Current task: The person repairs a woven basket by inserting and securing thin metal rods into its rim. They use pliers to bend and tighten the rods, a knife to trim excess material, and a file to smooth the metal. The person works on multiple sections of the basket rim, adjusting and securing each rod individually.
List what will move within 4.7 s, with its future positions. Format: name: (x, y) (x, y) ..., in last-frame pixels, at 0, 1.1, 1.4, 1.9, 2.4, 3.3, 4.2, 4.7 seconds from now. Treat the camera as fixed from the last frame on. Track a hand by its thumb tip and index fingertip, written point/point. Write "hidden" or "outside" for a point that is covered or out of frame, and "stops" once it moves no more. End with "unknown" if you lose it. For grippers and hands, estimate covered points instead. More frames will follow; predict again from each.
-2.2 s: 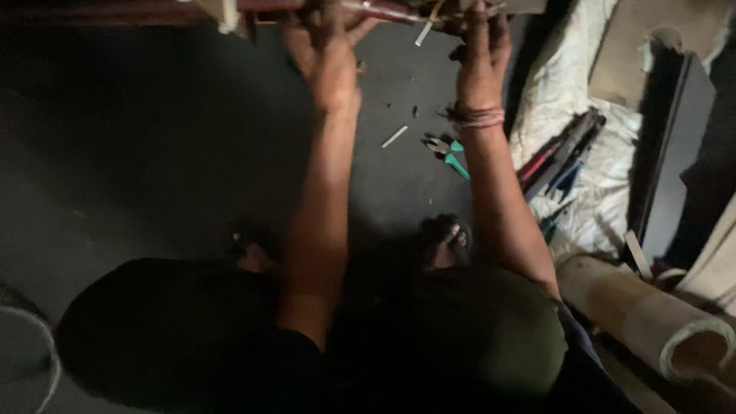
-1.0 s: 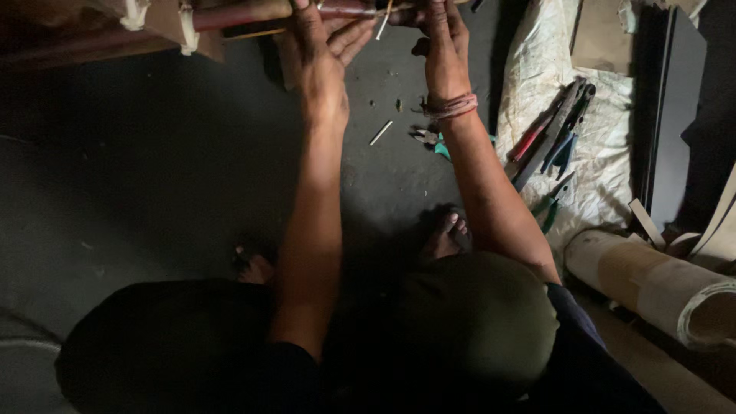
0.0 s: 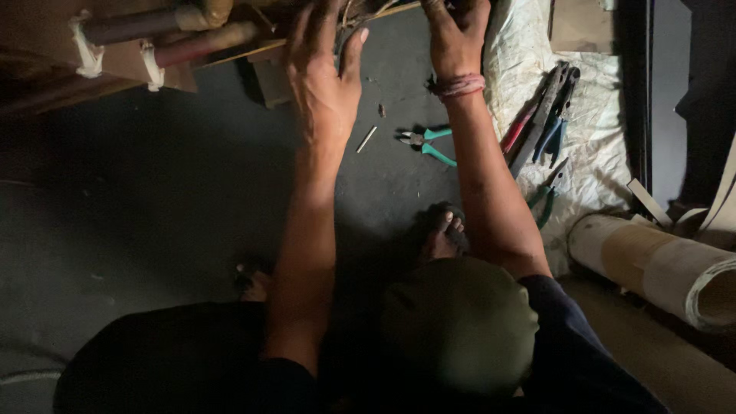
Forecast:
teal-handled cutting pliers: (428, 143) (428, 143) (428, 143) (428, 143) (428, 143) (428, 143) (434, 131) (364, 112)
left hand: (366, 28)/outside (353, 51)/(332, 14) (348, 62)/(327, 22) (321, 37)/(318, 25) (262, 23)/(264, 8) (263, 27)/(259, 9) (278, 40)/(303, 46) (272, 5)/outside
right hand: outside outside outside (389, 23)/(386, 30) (387, 54)/(391, 47) (416, 5)/(389, 8) (438, 150)/(453, 111) (361, 142)/(357, 123)

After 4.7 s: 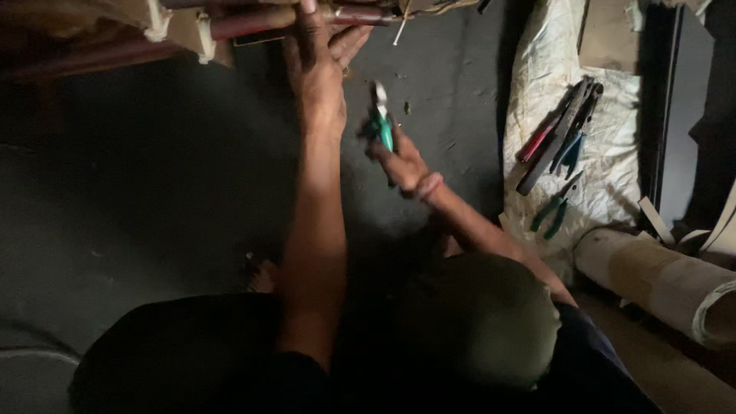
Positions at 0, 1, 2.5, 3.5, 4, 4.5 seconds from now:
teal-handled cutting pliers: (383, 121) (370, 78) (369, 84) (378, 131) stops
left hand: (307, 14)/outside (322, 25)/(296, 5) (319, 19)/outside (305, 26)/(299, 7) (302, 20)/outside (306, 20)/outside
right hand: (377, 150)/(373, 131) (361, 91)/(385, 65) (361, 98)/(365, 77) (377, 18)/(387, 19) (405, 14)/(416, 6) unknown

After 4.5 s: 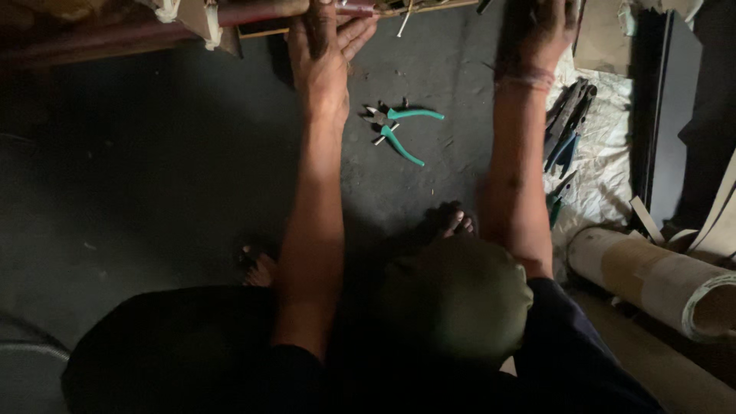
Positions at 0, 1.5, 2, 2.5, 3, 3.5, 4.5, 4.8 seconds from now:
teal-handled cutting pliers: (391, 124) (408, 130) (389, 82) (382, 91) (376, 63) (382, 57) stops
left hand: (322, 9)/outside (321, 16)/(350, 8) (392, 69)/(387, 79) (356, 28)/(352, 24) (338, 9)/outside (349, 9)/(337, 15) (352, 6)/(343, 19) (353, 8)/(345, 8)

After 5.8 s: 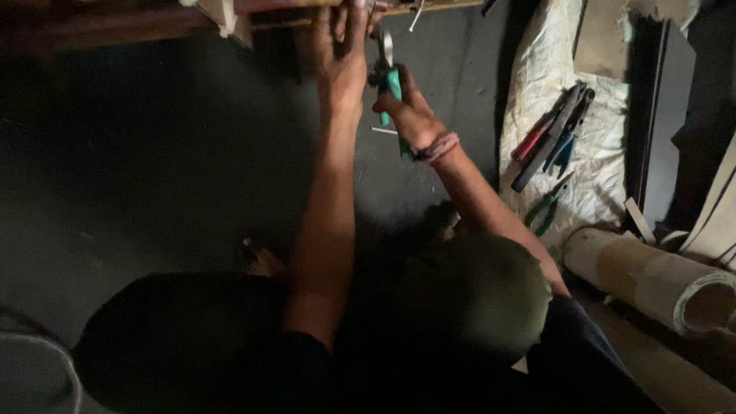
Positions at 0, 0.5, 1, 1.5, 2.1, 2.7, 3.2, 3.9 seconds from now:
teal-handled cutting pliers: (390, 83) (390, 63) (392, 57) (387, 54) (390, 105) (411, 160) (412, 102) (410, 132)
left hand: (357, 8)/outside (358, 5)/(364, 5) (360, 9)/(362, 19) (361, 4)/(366, 12) (374, 2)/outside (390, 18)/outside (373, 4)/(385, 19) (398, 26)/outside
right hand: (382, 102)/(382, 83) (381, 85)/(378, 88) (387, 77)/(377, 78) (378, 68)/(373, 71) (382, 110)/(389, 86) (405, 166)/(418, 159) (403, 125)/(400, 119) (405, 141)/(407, 138)

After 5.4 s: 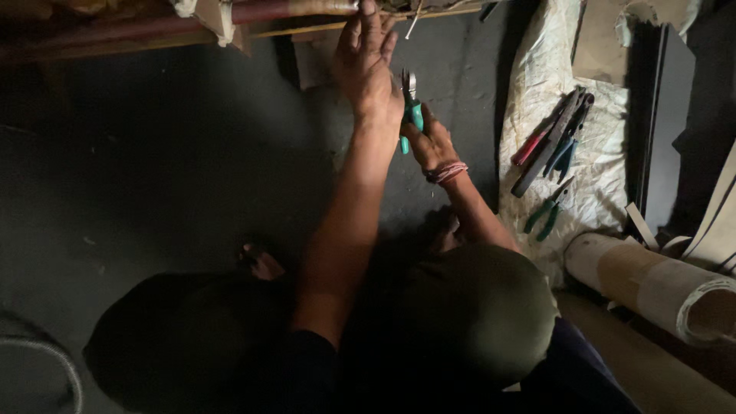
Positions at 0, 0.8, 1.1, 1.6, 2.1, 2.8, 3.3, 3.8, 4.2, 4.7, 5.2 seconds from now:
teal-handled cutting pliers: (413, 114) (417, 142) (422, 162) stops
left hand: (370, 16)/(371, 3) (378, 19)/(374, 11) outside outside outside (411, 15)/outside (424, 12)/outside (428, 12)/(432, 2) (424, 5)/outside (421, 6)/outside (439, 44)/(433, 5)
right hand: (407, 124)/(411, 106) (412, 150)/(428, 134) (403, 147)/(422, 129) (391, 149)/(403, 136) (399, 141)/(413, 128) (498, 3)/outside (519, 26)/(483, 21) (496, 6)/(471, 11) (505, 15)/(470, 13) (491, 19)/(479, 8) (481, 61)/(468, 70)

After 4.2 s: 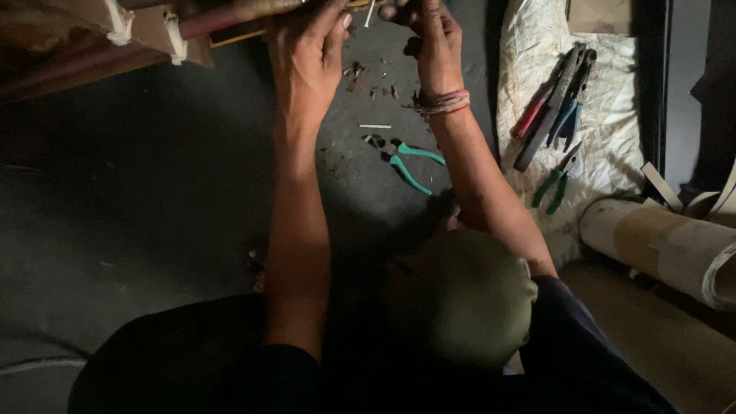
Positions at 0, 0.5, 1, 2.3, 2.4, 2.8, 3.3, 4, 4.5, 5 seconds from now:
long knife with dark handle: (549, 112) (549, 112) (549, 112) (549, 112) (549, 112) (540, 117) (536, 92) (372, 42) (365, 32) (364, 33)
thin brown wrapped wire: hidden hidden hidden hidden hidden (376, 49) (370, 70) (367, 72) (360, 68) (363, 66)
left hand: (345, 15)/outside (343, 16)/(349, 3) (372, 50)/(355, 13) (298, 54)/(310, 46) (293, 56)/(304, 40) (322, 77)/(339, 52) (323, 64)/(339, 56) (322, 77)/(324, 55) (341, 64)/(326, 49) (346, 65)/(331, 50)
right hand: (434, 4)/(402, 7) (415, 15)/(406, 3) (428, 52)/(420, 63) (556, 164)/(566, 168) (542, 150)/(554, 152) (517, 146)/(545, 146) (532, 131)/(520, 138) (405, 50)/(416, 18) (384, 19)/(400, 2) (402, 21)/(404, 7)

